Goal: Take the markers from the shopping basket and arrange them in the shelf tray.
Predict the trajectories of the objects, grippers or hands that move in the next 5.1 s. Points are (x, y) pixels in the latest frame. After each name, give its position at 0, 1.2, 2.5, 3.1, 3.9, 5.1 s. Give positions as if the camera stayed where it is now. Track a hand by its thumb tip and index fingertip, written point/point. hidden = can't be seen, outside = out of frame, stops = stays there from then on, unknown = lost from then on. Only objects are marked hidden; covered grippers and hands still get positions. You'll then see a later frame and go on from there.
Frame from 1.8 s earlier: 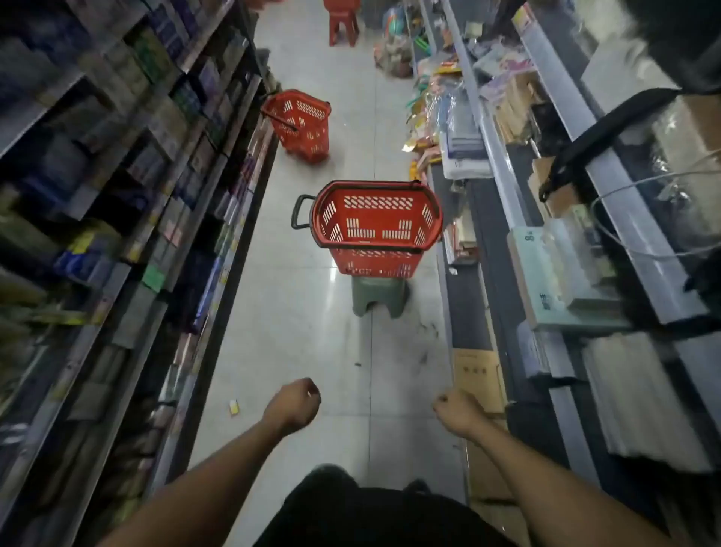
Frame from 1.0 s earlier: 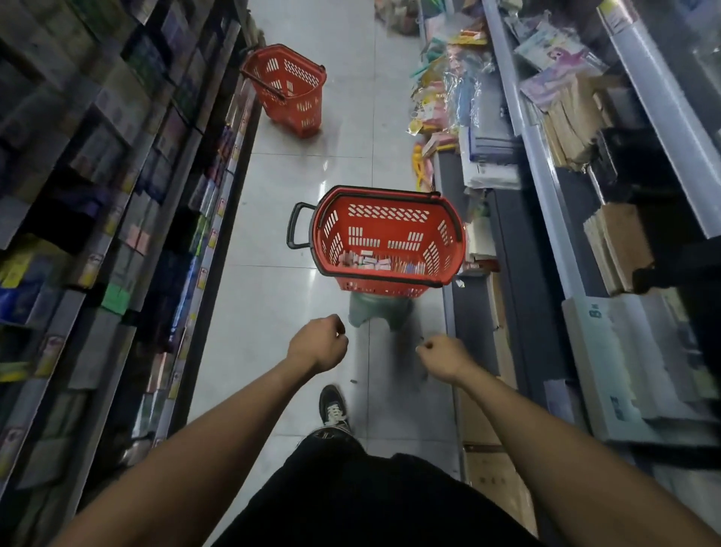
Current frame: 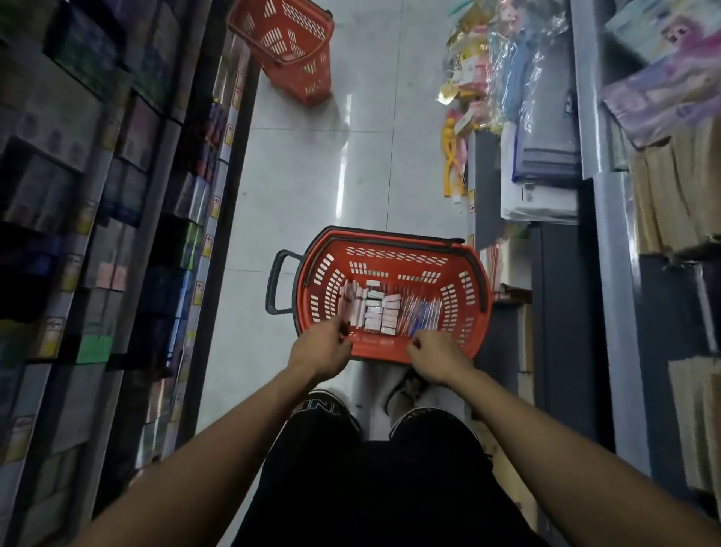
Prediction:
white marker with green band: hidden (362, 296) (350, 300) (343, 306) (337, 303) (335, 302)
white marker with dark blue band: hidden hidden (361, 287) (364, 297) (351, 289) (341, 290)
left hand: (349, 335)/(348, 330) (346, 294)/(350, 294) (349, 287)/(343, 294) (348, 293)/(352, 295) stops
right hand: (412, 345)/(416, 356) (365, 304)/(363, 308) (346, 303)/(348, 304) (365, 305)/(364, 312) (351, 304)/(350, 305) (348, 311)/(350, 312)

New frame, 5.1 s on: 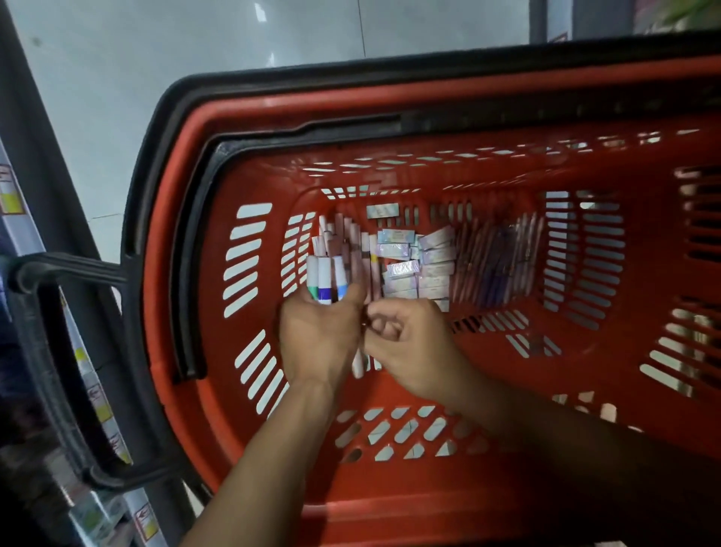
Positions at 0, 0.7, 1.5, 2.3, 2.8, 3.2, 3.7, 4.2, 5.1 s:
white marker with green band: (312, 288) (312, 287) (327, 288) (314, 288) (302, 304) (211, 475) hidden hidden hidden
white marker with dark blue band: (324, 289) (326, 289) (344, 292) (327, 291) (317, 318) hidden hidden hidden hidden
white marker with yellow band: (374, 262) (373, 261) (360, 291) (324, 254) (316, 266) hidden hidden hidden hidden
white marker with brown band: hidden hidden hidden (373, 255) (385, 291) hidden hidden hidden hidden
left hand: (356, 281)/(354, 303) (350, 269)/(349, 285) (388, 275)/(366, 315) (359, 280)/(357, 293) (361, 293)/(359, 322) unknown
right hand: (358, 335)/(366, 347) (383, 264)/(383, 273) (377, 309)/(371, 309) (375, 263)/(381, 280) (380, 294)/(383, 300) unknown

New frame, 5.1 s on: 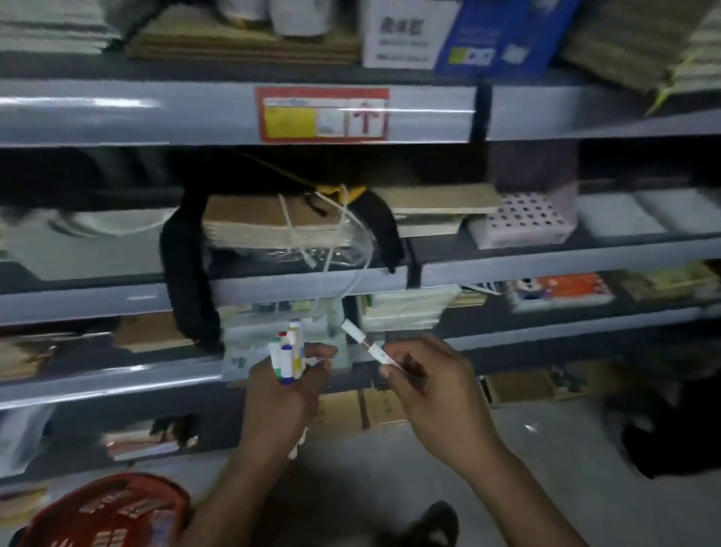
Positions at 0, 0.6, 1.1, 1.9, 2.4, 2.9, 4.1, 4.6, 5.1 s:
white marker with green band: (277, 367) (559, 302) (601, 251) (607, 255) (611, 253) (617, 249) (624, 231) (621, 231) (614, 236)
white marker with dark blue band: (286, 371) (568, 311) (610, 258) (613, 261) (618, 260) (625, 254) (631, 233) (628, 238) (621, 243)
white marker with light blue band: hidden hidden hidden (696, 218) (706, 218) outside outside (687, 177) (645, 182)
white marker with yellow band: (297, 354) (582, 291) (626, 233) (622, 242) (627, 239) (632, 231) (638, 211) (637, 218) (630, 223)
white marker with red band: (284, 337) (567, 282) (610, 232) (610, 238) (614, 237) (618, 232) (624, 213) (625, 216) (619, 221)
white marker with brown band: (376, 351) (669, 306) (671, 226) (628, 188) (592, 185) (603, 184) (675, 175) stops
left hand: (322, 360)/(329, 358) (588, 303)/(605, 307) (623, 249)/(633, 245) (614, 256)/(614, 252) (616, 256)/(623, 250) (639, 241)/(634, 252) (639, 214)/(645, 233) (637, 225)/(631, 241) (626, 231)/(627, 245)
right hand: (386, 368)/(383, 362) (669, 324)/(663, 316) (675, 240)/(669, 228) (633, 189)/(622, 183) (605, 186)/(591, 189) (607, 188)/(607, 197) (662, 185)/(652, 191) (627, 184)/(613, 181) (596, 188)/(586, 188)

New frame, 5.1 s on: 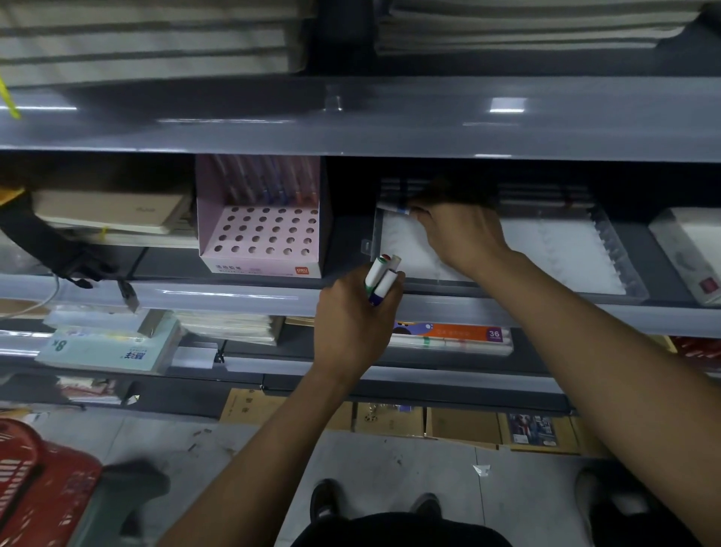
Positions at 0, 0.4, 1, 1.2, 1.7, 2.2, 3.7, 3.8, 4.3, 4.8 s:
white marker with green band: (373, 279) (373, 279) (369, 281) (353, 276) (360, 282) (359, 275) (351, 282) (352, 280) (349, 266) (339, 272)
white marker with dark blue band: (381, 290) (381, 289) (380, 289) (363, 282) (379, 293) (374, 286) (366, 304) (369, 305) (374, 282) (413, 286)
white marker with light blue band: (407, 211) (415, 211) (424, 214) stops
white marker with yellow band: (393, 265) (394, 263) (391, 264) (375, 254) (411, 294) (436, 235) (420, 223) stops
white marker with red band: (384, 259) (383, 259) (380, 259) (361, 252) (380, 271) (367, 251) (371, 281) (373, 283) (381, 281) (343, 248)
left hand: (396, 274)/(387, 294) (396, 274)/(387, 294) (399, 272)/(387, 296) (384, 257)/(384, 286) (389, 250)/(412, 267) (396, 260)/(387, 292) (361, 258)/(391, 286) (364, 272)/(388, 285) (372, 253)/(383, 250) (383, 249)/(386, 275)
right hand: (418, 210)/(416, 208) (424, 211)/(427, 199) (431, 219)/(437, 235) (460, 232)/(453, 226) (392, 313)/(410, 295) (449, 240)/(442, 230) (425, 234)/(420, 220) (424, 239)/(415, 234) (372, 311)/(397, 282) (413, 282)/(393, 271)

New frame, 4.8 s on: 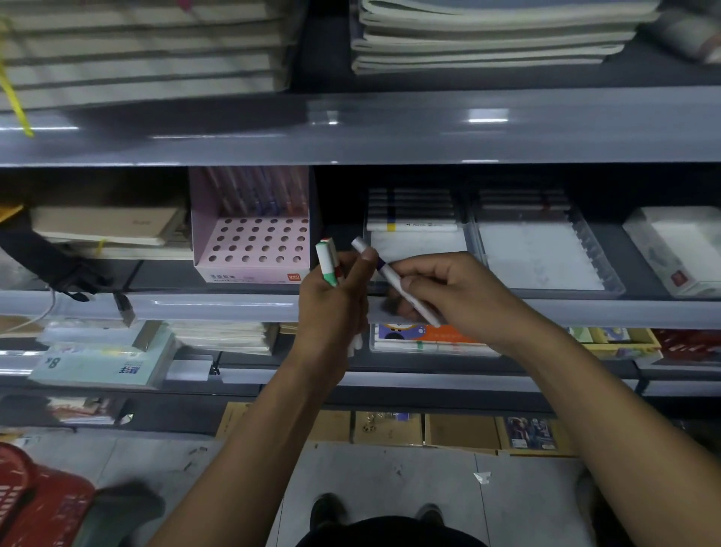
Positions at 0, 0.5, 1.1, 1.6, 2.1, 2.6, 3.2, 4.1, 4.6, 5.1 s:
white marker with green band: (329, 275) (336, 282) (359, 292) (357, 294) (339, 282) (321, 281) (326, 275) (367, 281) (356, 278) (364, 275)
white marker with dark blue band: (395, 282) (408, 257) (406, 228) (402, 234) stops
white marker with red band: (332, 253) (337, 254) (368, 269) (366, 270) (352, 286) (354, 297) (394, 252) (400, 241) stops
left hand: (370, 253)/(373, 277) (371, 272)/(373, 266) (380, 284)/(375, 292) (378, 285)/(374, 297) (365, 262)/(353, 271) (344, 254)/(350, 271) (344, 253)/(357, 272) (373, 282)/(376, 294) (349, 280)/(370, 289) (360, 271)/(368, 275)
right hand: (400, 284)/(381, 273) (416, 266)/(410, 252) (415, 228)/(413, 223) (410, 229)/(410, 230) (411, 250)/(403, 241) (373, 295)/(376, 286) (410, 268)/(408, 256) (414, 241)/(408, 239) (416, 249)/(411, 237) (394, 273)/(386, 272)

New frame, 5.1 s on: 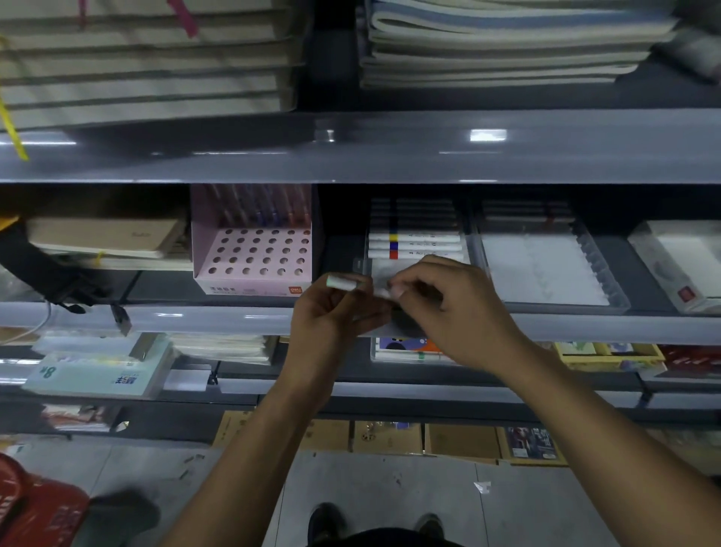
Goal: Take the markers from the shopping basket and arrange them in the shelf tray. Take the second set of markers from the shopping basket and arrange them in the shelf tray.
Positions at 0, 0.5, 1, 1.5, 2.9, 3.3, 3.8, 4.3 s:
white marker with green band: (367, 290) (394, 282) (407, 260) (405, 264) (413, 274) hidden hidden hidden
left hand: (363, 285)/(371, 289) (375, 283)/(378, 298) (368, 300)/(372, 305) (366, 303)/(371, 307) (185, 503)/(183, 492) outside outside outside
right hand: (398, 288)/(390, 286) (407, 288)/(404, 276) (415, 264)/(413, 246) (429, 279)/(418, 274) (281, 462)/(283, 432) outside outside outside

